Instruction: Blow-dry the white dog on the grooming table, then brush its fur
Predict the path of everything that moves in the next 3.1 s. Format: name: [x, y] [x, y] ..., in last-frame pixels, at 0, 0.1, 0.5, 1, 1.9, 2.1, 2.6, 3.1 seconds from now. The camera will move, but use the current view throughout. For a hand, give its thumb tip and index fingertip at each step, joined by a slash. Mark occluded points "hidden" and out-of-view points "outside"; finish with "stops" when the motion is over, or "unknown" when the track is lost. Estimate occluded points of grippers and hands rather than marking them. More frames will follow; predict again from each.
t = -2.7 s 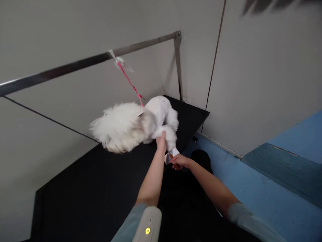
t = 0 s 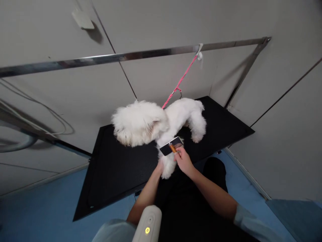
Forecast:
slicker brush with orange wooden handle: [172, 147] [173, 158] [172, 176] [171, 159] [167, 153] [172, 145] [170, 145] [173, 140]
fluffy white dog: hidden [165, 125] hidden hidden [156, 125] [159, 127] [156, 128] [152, 126]
right hand: [174, 162]/[174, 161] [173, 166]/[172, 167] [166, 172]/[170, 175] [167, 174]/[170, 176] [175, 141]/[177, 141] [174, 145]/[176, 144] [171, 150]/[172, 148] [173, 144]/[175, 143]

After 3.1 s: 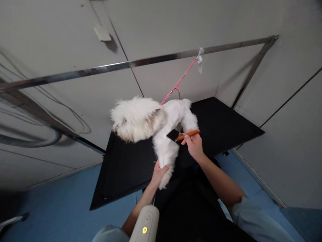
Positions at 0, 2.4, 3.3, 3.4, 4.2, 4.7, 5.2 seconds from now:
slicker brush with orange wooden handle: [179, 136] [160, 155] [158, 144] [162, 126] [163, 136] [169, 131] [166, 130]
fluffy white dog: [159, 124] [155, 129] [155, 131] [155, 131] [153, 130] stops
left hand: [170, 165]/[166, 159] [167, 167]/[167, 167] [171, 171]/[164, 163] unknown
right hand: [178, 141]/[180, 139] [165, 146]/[166, 145] [161, 143]/[162, 142] [161, 139]/[161, 138] [164, 143]/[165, 142] [168, 140]/[169, 139] [166, 138]/[167, 138]

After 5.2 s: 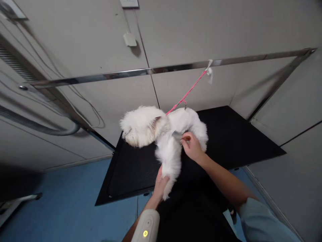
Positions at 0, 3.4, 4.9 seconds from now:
slicker brush with orange wooden handle: [179, 137] [185, 176] [179, 203]
fluffy white dog: [165, 132] [161, 134] [161, 143]
left hand: [169, 174]/[166, 164] [167, 162]/[167, 167] [155, 212]/[156, 193]
right hand: [179, 146]/[179, 146] [182, 164]/[181, 164] [179, 204]/[181, 201]

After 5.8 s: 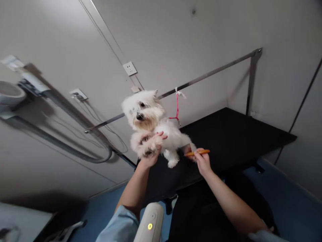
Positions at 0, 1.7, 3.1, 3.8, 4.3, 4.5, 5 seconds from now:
slicker brush with orange wooden handle: [192, 153] hidden [181, 98] [178, 100] [177, 121] [183, 110] [181, 103]
fluffy white dog: [159, 130] [173, 56] [156, 49] [151, 55] [154, 57] [154, 54] [156, 60]
left hand: [159, 144]/[164, 138] [179, 21]/[176, 38] [153, 17]/[150, 35] [147, 27]/[145, 46] [145, 26]/[144, 46] [146, 27]/[144, 45] [146, 35]/[144, 50]

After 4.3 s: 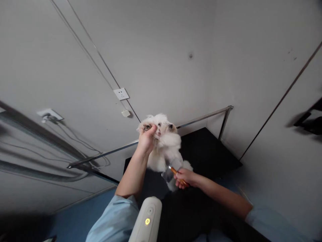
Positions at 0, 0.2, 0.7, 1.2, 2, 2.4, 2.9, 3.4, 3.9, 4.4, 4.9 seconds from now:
slicker brush with orange wooden handle: [172, 172] [176, 159] [175, 152] [174, 161] [170, 147] [178, 157] [163, 146] [163, 153] [170, 154] [158, 155] [158, 157]
fluffy white dog: [164, 147] [164, 145] [164, 145] [163, 145] [162, 151] [163, 147] [157, 148] [154, 146] [152, 149] [151, 144] [151, 144]
left hand: [159, 122]/[154, 127] [159, 123]/[154, 127] [157, 124]/[153, 129] [154, 124]/[151, 131] [155, 130]/[163, 133] [152, 124]/[159, 131] [144, 132]/[155, 133] [138, 135]/[143, 142] [134, 137]/[139, 146] [132, 139]/[135, 150] [129, 143]/[133, 153]
right hand: [170, 169]/[174, 170] [170, 164]/[173, 165] [171, 162]/[173, 163] [174, 162]/[175, 163] [177, 157]/[179, 162] [176, 158]/[177, 165] [172, 151]/[173, 156] [171, 152]/[172, 158] [171, 153]/[172, 159] [167, 157]/[168, 161] [168, 156]/[169, 160]

